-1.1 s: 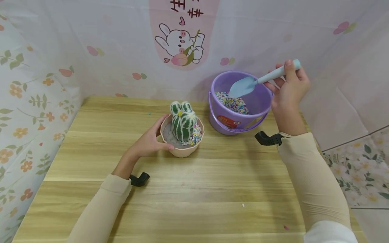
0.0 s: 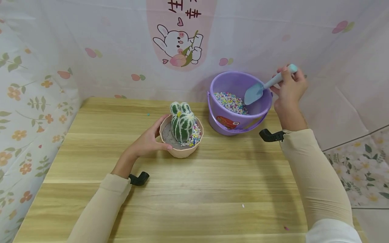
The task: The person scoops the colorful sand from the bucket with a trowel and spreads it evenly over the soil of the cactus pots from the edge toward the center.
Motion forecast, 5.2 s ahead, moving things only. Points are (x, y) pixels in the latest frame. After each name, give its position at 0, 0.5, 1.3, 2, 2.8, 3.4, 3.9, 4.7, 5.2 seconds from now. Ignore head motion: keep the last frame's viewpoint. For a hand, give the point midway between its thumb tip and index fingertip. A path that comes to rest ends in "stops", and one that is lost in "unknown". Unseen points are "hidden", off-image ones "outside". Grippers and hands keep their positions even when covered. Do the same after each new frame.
light blue plastic trowel: (265, 87) (262, 90) (257, 95) (255, 99) (252, 99) (250, 99) (246, 95) (239, 91) (240, 92)
right hand: (286, 65) (274, 68) (262, 76) (264, 78) (269, 78) stops

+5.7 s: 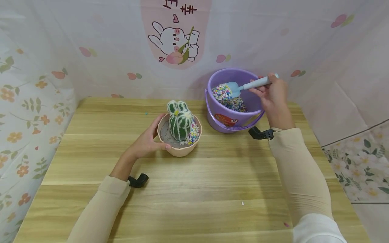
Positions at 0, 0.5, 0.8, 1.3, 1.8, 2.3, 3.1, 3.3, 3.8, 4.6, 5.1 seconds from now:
light blue plastic trowel: (242, 88) (247, 85) (249, 83) (248, 84) (244, 90) (241, 94) (238, 102) (236, 105) (232, 109) (228, 111) (227, 113)
cactus in a pale pink pot: (180, 131) (180, 131) (180, 130) (181, 127) (181, 125) (181, 123) (181, 123) (181, 123) (180, 121) stops
left hand: (171, 129) (171, 128) (170, 129) (172, 126) (172, 125) (173, 124) (175, 124) (176, 124) stops
right hand: (274, 72) (283, 72) (285, 73) (285, 73) (280, 77) (276, 81) (272, 88) (269, 91) (265, 94) (262, 98) (261, 101)

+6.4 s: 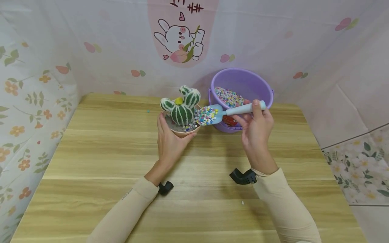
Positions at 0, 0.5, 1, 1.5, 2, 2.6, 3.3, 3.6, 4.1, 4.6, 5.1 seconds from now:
light blue plastic trowel: (226, 113) (227, 113) (226, 113) (226, 111) (223, 112) (222, 112) (219, 114) (218, 113) (219, 111) (225, 108) (238, 98)
right hand: (256, 100) (257, 100) (256, 99) (255, 97) (252, 98) (250, 96) (245, 95) (243, 93) (241, 88) (250, 84) (272, 78)

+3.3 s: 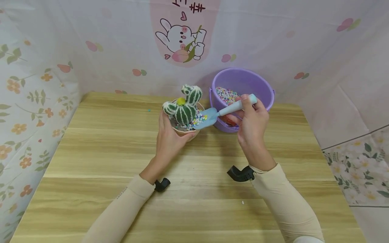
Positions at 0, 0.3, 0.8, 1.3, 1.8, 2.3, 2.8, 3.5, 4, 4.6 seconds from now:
light blue plastic trowel: (220, 113) (220, 113) (220, 110) (226, 107) (239, 98) (263, 80) (264, 78) (239, 77) (239, 78) (236, 87)
right hand: (246, 94) (244, 93) (242, 88) (252, 84) (273, 77) (306, 65) (292, 56) (250, 60) (250, 61) (243, 74)

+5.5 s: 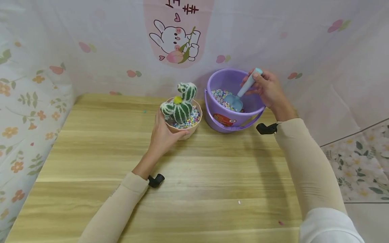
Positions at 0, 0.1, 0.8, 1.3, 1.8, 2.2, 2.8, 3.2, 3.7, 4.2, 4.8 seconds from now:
light blue plastic trowel: (239, 96) (238, 96) (241, 98) (240, 97) (240, 96) (240, 94) (244, 87) (252, 85) (254, 83) (247, 87) (242, 92)
right hand: (253, 75) (253, 75) (255, 72) (255, 72) (256, 72) (258, 72) (269, 68) (284, 68) (288, 71) (279, 74) (274, 77)

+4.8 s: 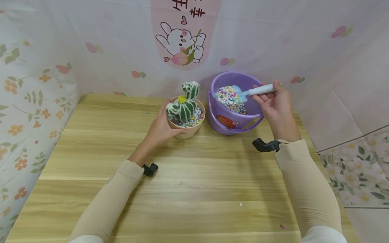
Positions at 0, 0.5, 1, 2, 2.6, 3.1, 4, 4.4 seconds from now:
light blue plastic trowel: (246, 94) (240, 97) (238, 98) (233, 103) (228, 102) (227, 100) stops
right hand: (278, 80) (271, 83) (270, 83) (266, 87) (259, 85) (258, 83) stops

